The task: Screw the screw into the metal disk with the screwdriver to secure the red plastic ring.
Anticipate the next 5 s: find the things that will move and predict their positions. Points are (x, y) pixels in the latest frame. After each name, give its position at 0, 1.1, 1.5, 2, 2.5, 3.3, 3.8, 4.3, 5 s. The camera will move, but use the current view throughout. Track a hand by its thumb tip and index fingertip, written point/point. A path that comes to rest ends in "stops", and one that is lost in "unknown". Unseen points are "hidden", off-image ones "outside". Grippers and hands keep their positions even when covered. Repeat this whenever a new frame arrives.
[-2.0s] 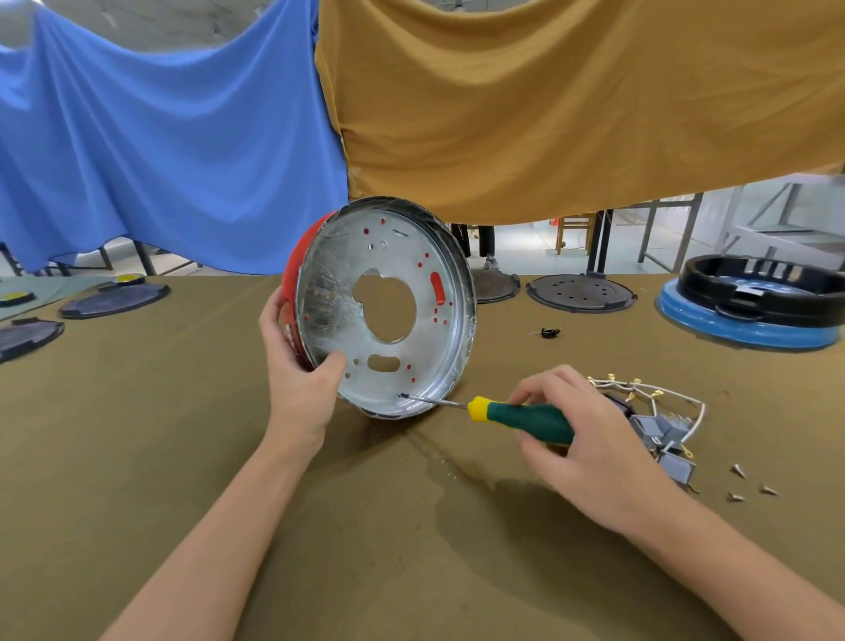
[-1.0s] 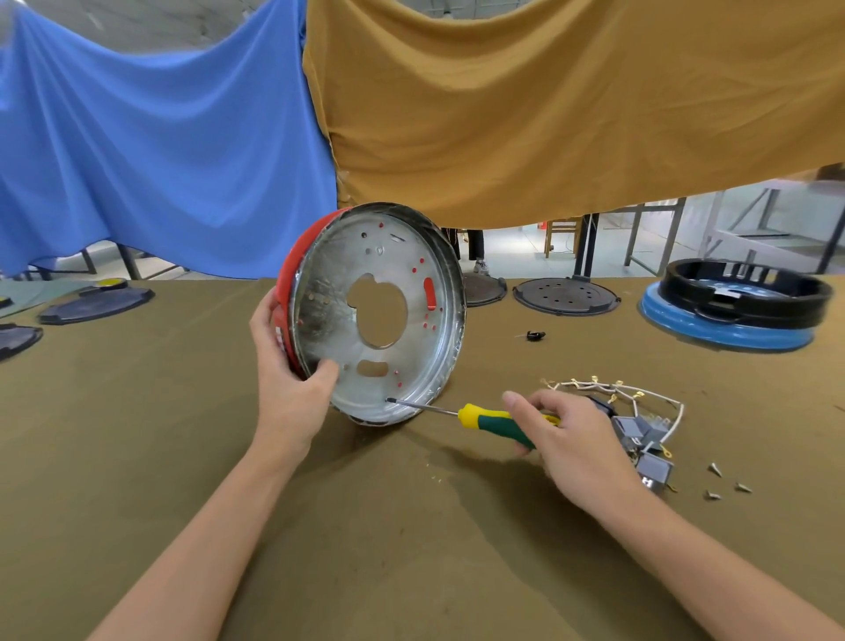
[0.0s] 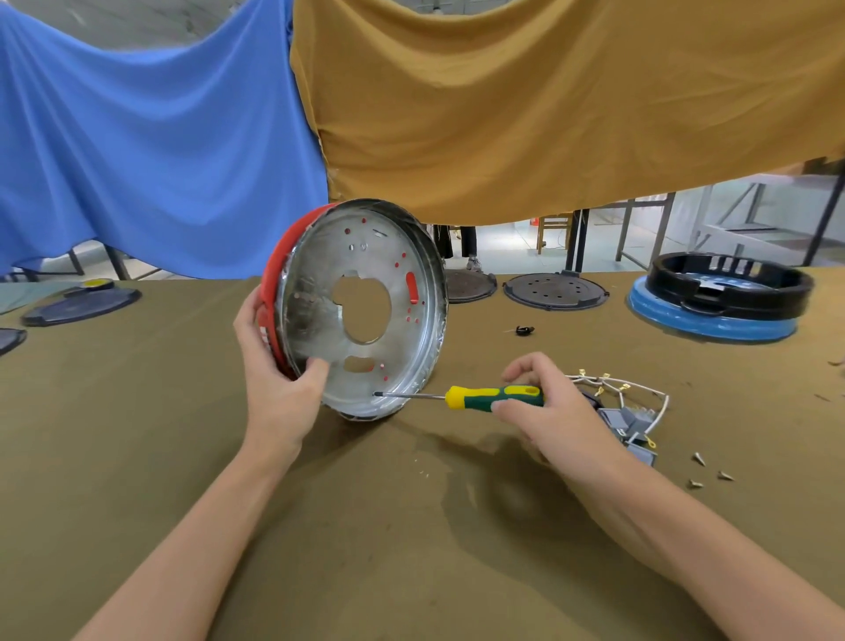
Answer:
green and yellow screwdriver: (475, 398) (466, 408) (465, 404) (466, 398) (463, 404) (461, 408) (460, 412) (459, 416) (459, 422)
right hand: (493, 396)/(499, 390) (483, 380)/(493, 409) (479, 388)/(492, 402) (483, 394)/(496, 389) (474, 406)/(491, 399) (467, 411)/(481, 396) (463, 414)/(478, 400) (468, 407)/(478, 411) (462, 413)/(476, 425)

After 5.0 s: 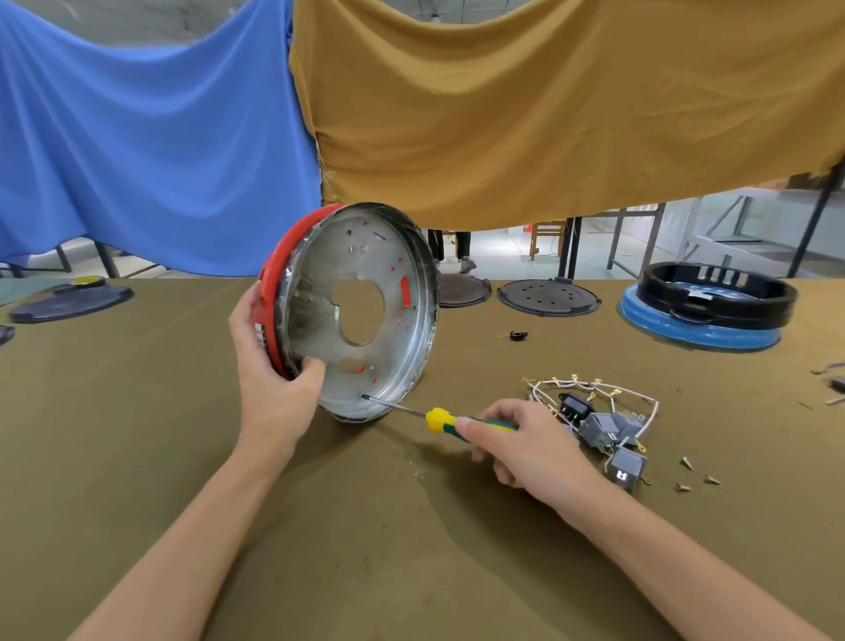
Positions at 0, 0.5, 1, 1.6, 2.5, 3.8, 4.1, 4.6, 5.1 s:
metal disk with red plastic ring: (351, 312) (356, 314) (344, 310) (361, 314) (366, 315) (416, 348) (444, 336) (387, 353) (374, 345)
green and yellow screwdriver: (454, 424) (454, 425) (449, 425) (457, 430) (463, 430) (561, 375) (587, 374) (523, 405) (523, 472)
left hand: (314, 360)/(268, 284) (323, 361)/(279, 282) (310, 360)/(261, 289) (325, 363)/(283, 284) (327, 364)/(290, 285) (327, 335)/(349, 328) (378, 367)/(382, 353) (313, 359)/(332, 370) (294, 340)/(316, 352)
right hand: (457, 416)/(471, 427) (459, 418)/(473, 438) (449, 429)/(467, 425) (461, 417)/(467, 450) (467, 412)/(467, 446) (498, 397)/(514, 379) (522, 392)/(540, 373) (501, 410)/(514, 429) (530, 393)/(537, 407)

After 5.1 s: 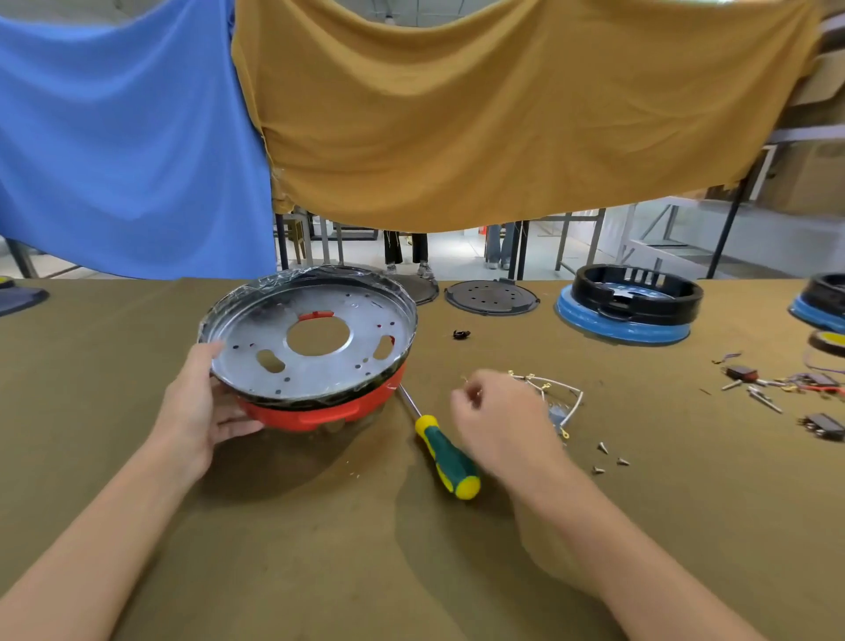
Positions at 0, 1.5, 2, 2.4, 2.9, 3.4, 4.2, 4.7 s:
metal disk with red plastic ring: (312, 346) (351, 321) (363, 333) (365, 331) (368, 333) (348, 335) (364, 327) (361, 331)
small silver screw: (602, 448) (433, 378) (415, 412) hidden hidden hidden hidden hidden
left hand: (225, 343)/(249, 354) (240, 322)/(265, 318) (248, 318)/(276, 325) (252, 319)/(283, 318) (256, 321)/(287, 329) (233, 313)/(267, 340) (331, 374)/(358, 358) (359, 382)/(367, 351)
right hand: (463, 388)/(470, 402) (440, 382)/(440, 359) (421, 407)/(413, 386) (425, 404)/(421, 386) (417, 410)/(418, 399) (429, 403)/(397, 399) (394, 386)/(389, 378) (405, 365)/(403, 370)

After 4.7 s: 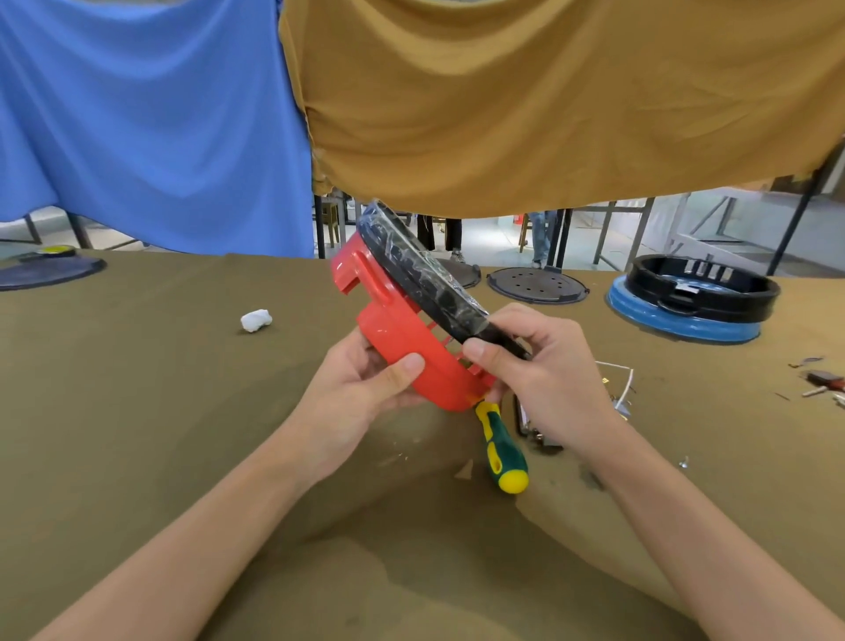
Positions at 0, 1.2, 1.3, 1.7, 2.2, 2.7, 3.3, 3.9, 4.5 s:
metal disk with red plastic ring: (420, 308) (420, 304) (422, 302) (418, 303) (417, 304) (454, 297) (460, 288) (477, 292) (483, 297)
left hand: (415, 361)/(421, 330) (407, 349)/(411, 321) (407, 353)/(408, 322) (408, 350)/(407, 317) (411, 353)/(405, 320) (419, 339)/(406, 330) (405, 366)/(392, 322) (417, 368)/(405, 325) (420, 366)/(410, 321)
right hand: (465, 346)/(467, 350) (446, 358)/(440, 354) (445, 361)/(438, 358) (449, 357)/(442, 348) (447, 361)/(442, 355) (426, 390)/(431, 372) (415, 389)/(411, 379) (416, 392)/(419, 398) (413, 391)/(418, 400)

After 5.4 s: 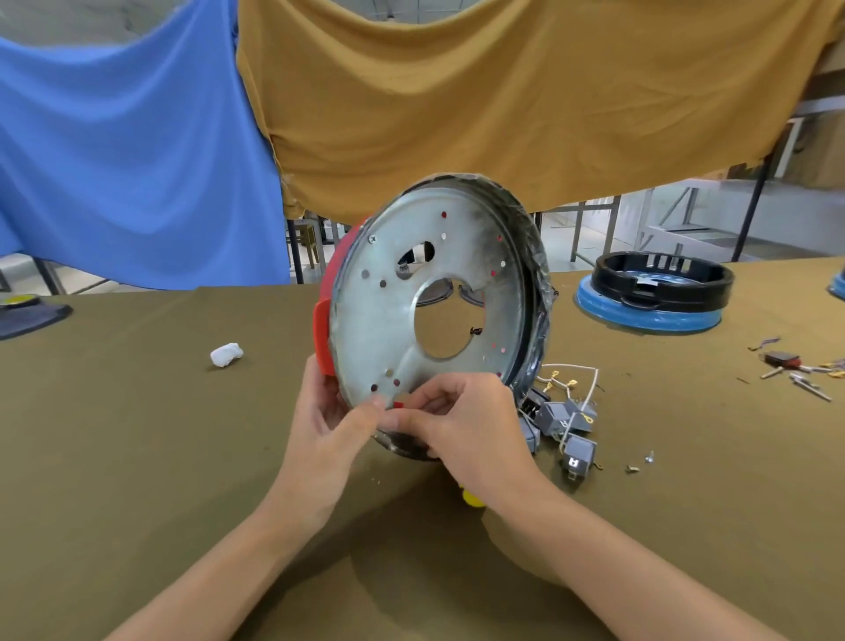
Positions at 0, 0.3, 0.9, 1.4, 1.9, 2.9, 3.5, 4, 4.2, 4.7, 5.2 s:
metal disk with red plastic ring: (437, 315) (431, 313) (412, 311) (380, 336) (376, 338) (380, 338) (380, 337) (387, 333) (382, 335) (379, 336) (390, 327)
left hand: (384, 397)/(365, 338) (374, 395)/(364, 343) (381, 371)/(363, 346) (369, 374)/(365, 348) (372, 374)/(364, 349) (366, 370)/(361, 346) (360, 370)/(358, 347) (362, 373)/(361, 349) (365, 373)/(360, 348) (366, 374)/(358, 351) (375, 382)/(366, 349)
right hand: (378, 414)/(402, 417) (382, 414)/(391, 408) (398, 401)/(365, 391) (405, 375)/(401, 367) (416, 356)/(411, 359) (415, 360)/(409, 372) (405, 370)/(402, 376) (397, 379)/(396, 380) (404, 379)/(398, 373) (422, 355)/(411, 387) (433, 373)/(413, 380)

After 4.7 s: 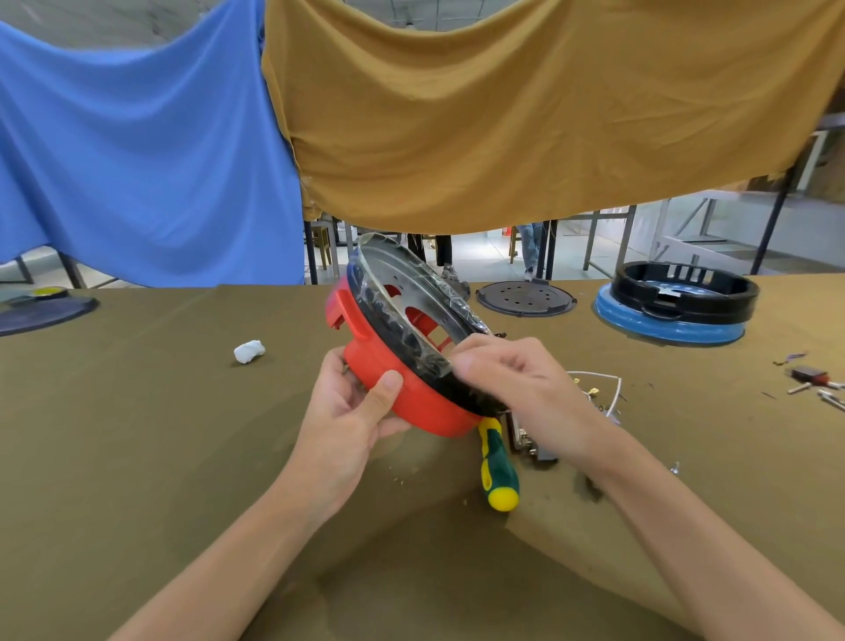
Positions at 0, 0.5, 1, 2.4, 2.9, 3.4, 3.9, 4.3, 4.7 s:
right hand: (453, 357)/(439, 389) (460, 375)/(441, 382) (451, 357)/(437, 377) (443, 373)/(441, 380) (439, 375)/(440, 377) (439, 375)/(440, 379) (436, 380)/(435, 382) (431, 385)/(427, 376) (424, 395)/(424, 383)

